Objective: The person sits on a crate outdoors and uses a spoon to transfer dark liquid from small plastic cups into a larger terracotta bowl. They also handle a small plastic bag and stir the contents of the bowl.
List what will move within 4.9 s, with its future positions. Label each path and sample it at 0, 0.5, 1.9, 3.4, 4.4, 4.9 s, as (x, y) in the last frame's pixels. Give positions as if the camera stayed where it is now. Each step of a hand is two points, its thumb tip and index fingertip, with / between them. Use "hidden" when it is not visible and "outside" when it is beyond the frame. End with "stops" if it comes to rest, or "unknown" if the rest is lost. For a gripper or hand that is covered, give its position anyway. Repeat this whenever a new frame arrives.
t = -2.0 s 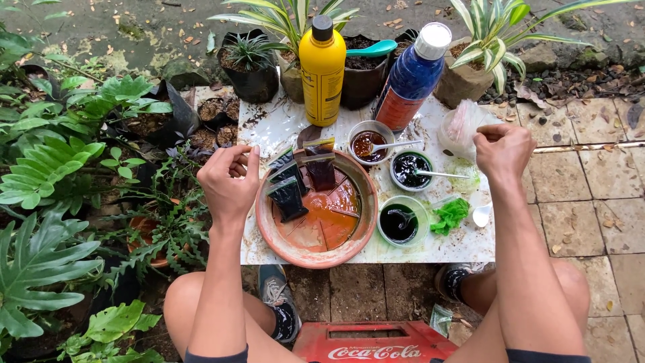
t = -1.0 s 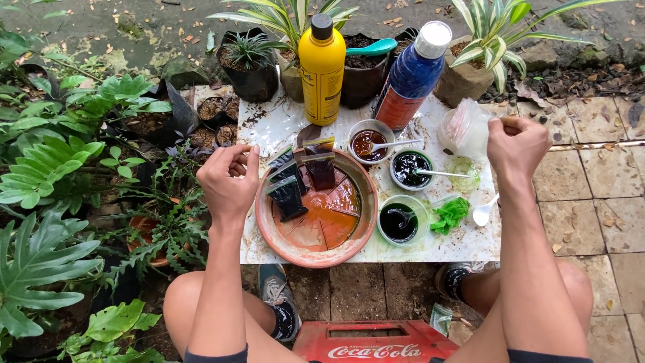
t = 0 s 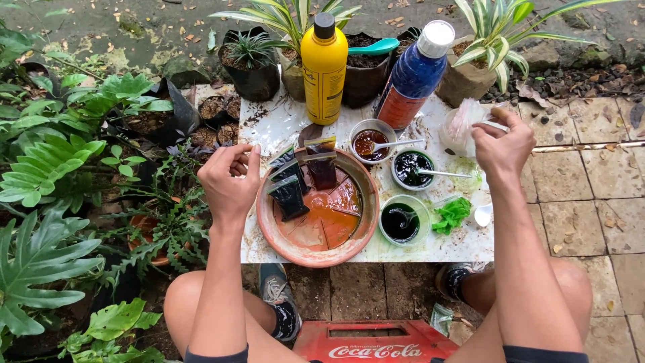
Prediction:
small clear plastic pouch: (491, 127) (525, 94) (354, 189) (347, 194) stops
clear plastic cup of green liquid: (403, 221) (403, 221) hidden (400, 220) (513, 189) (485, 176)
left hand: (257, 147)/(252, 148) (258, 148)/(254, 148) (369, 213)/(368, 194) (354, 200)/(345, 179) (363, 205)/(348, 178) (360, 205)/(342, 176)
right hand: (474, 131)/(494, 109) (518, 112)/(529, 89) (364, 207)/(360, 206) (388, 252)/(393, 195) (493, 211)/(531, 158) (463, 195)/(522, 133)

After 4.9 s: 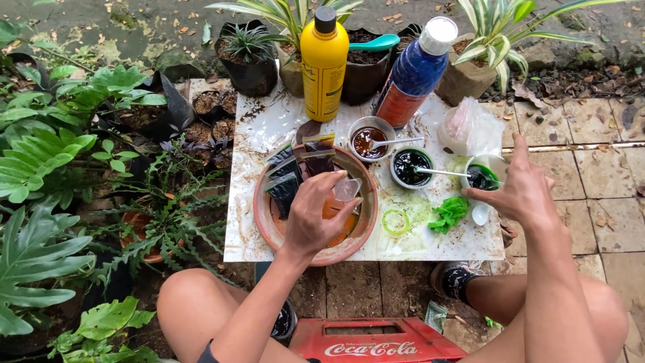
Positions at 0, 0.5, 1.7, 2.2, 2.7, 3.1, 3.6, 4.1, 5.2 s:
small clear plastic pouch: (346, 190) (345, 189) (333, 179) (332, 177) (341, 183) (346, 180) (354, 186) (363, 185) (359, 183)
plastic cup of amber liquid: (370, 139) (370, 139) (366, 136) (384, 159) (409, 222) stops
white plastic spoon: (394, 141) (394, 141) hidden (400, 165) (424, 224) (418, 226) (424, 225) stops
left hand: (360, 203)/(342, 174) (358, 202)/(340, 174) (346, 188)/(328, 159) (346, 187)/(329, 161) (354, 194)/(345, 176) (347, 190)/(345, 186) (345, 189)/(346, 182) (347, 187)/(350, 179) (338, 180)/(338, 173)
right hand: (462, 194)/(521, 132) (453, 193)/(514, 132) (350, 152)/(380, 128) (362, 180)/(401, 148) (392, 243)/(425, 213) (390, 244)/(419, 217) (403, 177)/(404, 169) (394, 177)/(389, 176) (397, 181)/(385, 183)

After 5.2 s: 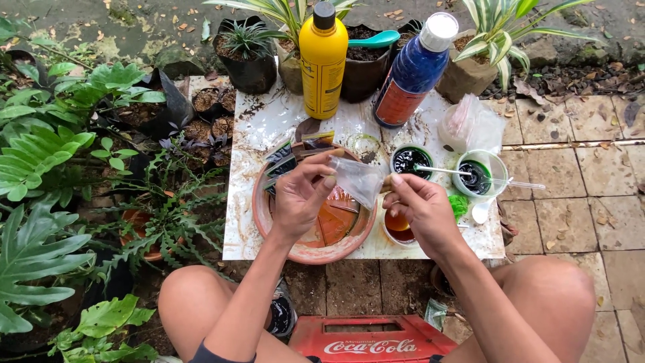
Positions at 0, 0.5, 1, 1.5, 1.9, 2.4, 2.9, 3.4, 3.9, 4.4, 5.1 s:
small clear plastic pouch: (358, 180) (360, 182) (345, 176) (356, 196) (359, 199) (366, 204) stops
white plastic spoon: (423, 223) (423, 223) (423, 223) (423, 223) (423, 223) (427, 209) (427, 203) (444, 193) (423, 185) (395, 192) (387, 201)
left hand: (336, 178)/(336, 171) (342, 182)/(341, 176) (337, 182)/(330, 166) (355, 199)/(329, 159) (356, 201)/(342, 161) (369, 217)/(368, 172) (366, 218)/(363, 172) (369, 220)/(364, 173) (375, 220)/(368, 174) (372, 212)/(365, 163) (371, 218)/(369, 186)
right hand: (396, 178)/(384, 180) (401, 177)/(384, 184) (376, 210)/(371, 216) (446, 183)/(453, 176) (436, 211)/(446, 207) (429, 212)/(434, 205) (440, 191)/(438, 195) (469, 172)/(465, 179) (449, 166)/(444, 171) (410, 189)/(400, 188) (396, 200)/(390, 196)

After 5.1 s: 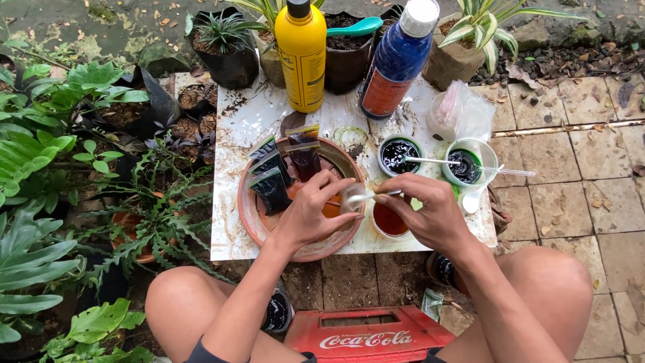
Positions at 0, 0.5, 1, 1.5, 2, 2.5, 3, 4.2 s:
white plastic spoon: (371, 197) (371, 194) (368, 198) (369, 199) (393, 180) (415, 196) (411, 200) (394, 171)
left hand: (359, 213)/(355, 181) (360, 222)/(359, 180) (358, 220)/(360, 187) (361, 216)/(359, 190) (355, 208)/(353, 182) (355, 207)/(351, 185) (355, 208)/(352, 183) (354, 209)/(347, 163)
right hand: (382, 194)/(375, 190) (378, 193)/(371, 187) (374, 199)/(369, 193) (375, 198)/(376, 193) (413, 172)/(421, 162) (427, 178)/(434, 174) (423, 182)/(427, 180) (419, 153)/(423, 155)

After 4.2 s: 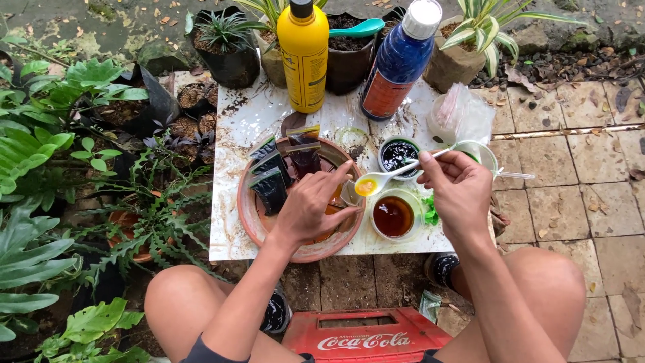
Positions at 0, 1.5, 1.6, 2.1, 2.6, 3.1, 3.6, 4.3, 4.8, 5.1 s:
white plastic spoon: (396, 172) (373, 189) (378, 186) (424, 171) (411, 194) (407, 200) (408, 201) (411, 182) (391, 170) (379, 175)
left hand: (354, 210)/(348, 164) (362, 211)/(362, 182) (362, 211)/(362, 182) (357, 208)/(354, 184) (358, 203)/(357, 181) (350, 203)/(354, 172) (351, 205)/(356, 170) (351, 205)/(351, 162) (352, 203)/(347, 157) (352, 201)/(345, 155)
right hand: (420, 154)/(424, 157) (382, 186)/(384, 178) (389, 183)/(393, 173) (448, 156)/(455, 156) (426, 178)/(435, 173) (419, 184)/(425, 185) (419, 184)/(424, 186) (432, 160)/(436, 167) (418, 151)/(419, 157) (393, 169)/(394, 161)

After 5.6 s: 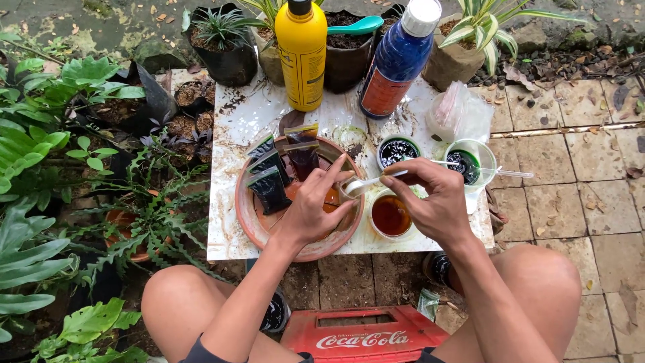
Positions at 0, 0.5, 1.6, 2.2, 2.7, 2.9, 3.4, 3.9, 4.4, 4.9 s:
white plastic spoon: (373, 182) (413, 164) (408, 200) (420, 181) (398, 170) (393, 169) (384, 173) (385, 170) (419, 159) (411, 202)
right hand: (386, 177)/(385, 170) (438, 152)/(441, 150) (423, 184)/(424, 182) (442, 165)/(443, 164) (424, 152)/(428, 152) (417, 153)/(421, 151) (405, 159)/(410, 153) (405, 163)/(408, 157) (446, 147)/(448, 147) (425, 183)/(424, 186)

